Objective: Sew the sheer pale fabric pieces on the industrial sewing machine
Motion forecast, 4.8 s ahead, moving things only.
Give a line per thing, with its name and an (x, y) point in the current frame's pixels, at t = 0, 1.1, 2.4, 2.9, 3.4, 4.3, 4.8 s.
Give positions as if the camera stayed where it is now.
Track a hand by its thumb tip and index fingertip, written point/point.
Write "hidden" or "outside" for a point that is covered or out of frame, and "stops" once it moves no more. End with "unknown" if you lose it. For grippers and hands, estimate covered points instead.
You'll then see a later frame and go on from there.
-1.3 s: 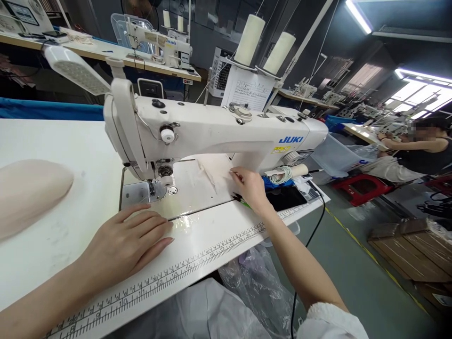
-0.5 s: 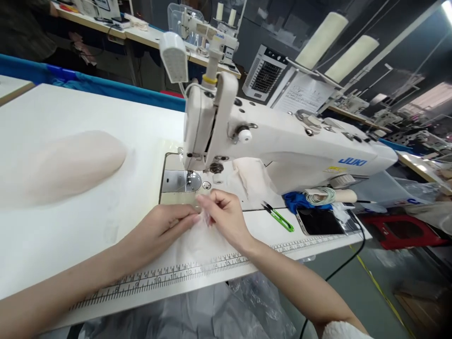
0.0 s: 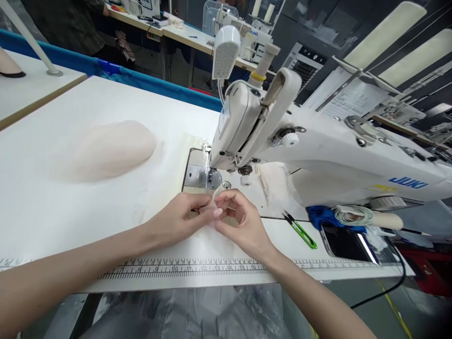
sheer pale fabric piece: (206, 231) (184, 244) (196, 233) stops
left hand: (223, 207)/(211, 224) (193, 215)/(182, 225) (204, 200)/(207, 202) stops
right hand: (211, 220)/(218, 203) (207, 211)/(209, 214) (215, 202)/(213, 199) stops

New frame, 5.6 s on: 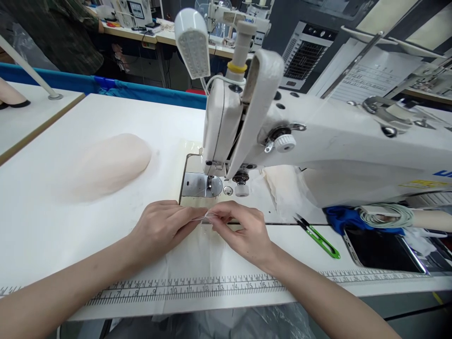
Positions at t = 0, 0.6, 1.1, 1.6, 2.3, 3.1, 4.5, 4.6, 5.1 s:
sheer pale fabric piece: (191, 256) (191, 257) (189, 261) (185, 266) (206, 234) (210, 219) (209, 213) (208, 210) (211, 201)
left hand: (198, 215)/(205, 212) (201, 218)/(200, 218) (202, 220)/(213, 215) (200, 221)/(194, 228) (203, 214)/(212, 203) (207, 207)/(214, 191) (190, 222)/(191, 228) (193, 215)/(190, 221) (206, 204)/(197, 212)
right hand: (213, 217)/(209, 215) (213, 222)/(205, 219) (216, 232)/(206, 242) (210, 216)/(207, 219) (218, 203)/(212, 198) (217, 201)/(215, 195) (224, 214)/(222, 220) (224, 216)/(218, 217) (228, 197)/(218, 196)

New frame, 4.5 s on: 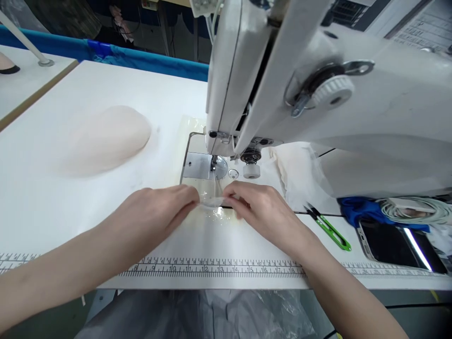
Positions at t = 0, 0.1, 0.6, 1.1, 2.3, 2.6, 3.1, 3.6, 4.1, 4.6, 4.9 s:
sheer pale fabric piece: (212, 196) (211, 193) (215, 183) (213, 195) (209, 184) (210, 178) (211, 183) (212, 185) (211, 180) (211, 177) (211, 175)
left hand: (191, 203)/(191, 210) (194, 196)/(191, 202) (209, 186)/(199, 194) (200, 204)/(215, 199) (192, 185)/(202, 182) (196, 179)/(208, 174) (207, 184)/(211, 185) (202, 189)/(213, 184) (204, 181)/(214, 175) (200, 183)/(212, 180) (199, 180)/(211, 177)
right hand: (228, 197)/(225, 204) (228, 200)/(222, 200) (233, 179)/(222, 178) (224, 201)/(217, 207) (224, 184)/(215, 185) (221, 179)/(218, 180) (221, 182)/(218, 184) (220, 188)/(216, 191) (220, 180)/(216, 181) (218, 188)/(215, 181) (219, 186)/(216, 179)

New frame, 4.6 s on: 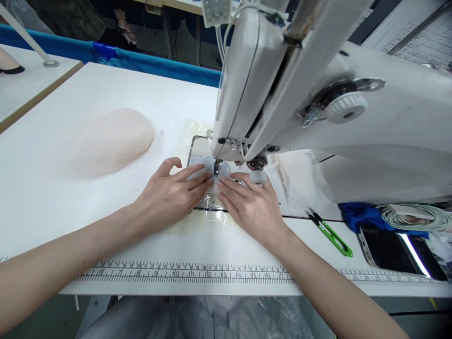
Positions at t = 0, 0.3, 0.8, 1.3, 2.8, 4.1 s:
left hand: (204, 187)/(216, 184) (204, 184)/(215, 182) (206, 181)/(215, 178) (206, 180)/(216, 177) (205, 190)/(218, 180) (207, 208)/(213, 195)

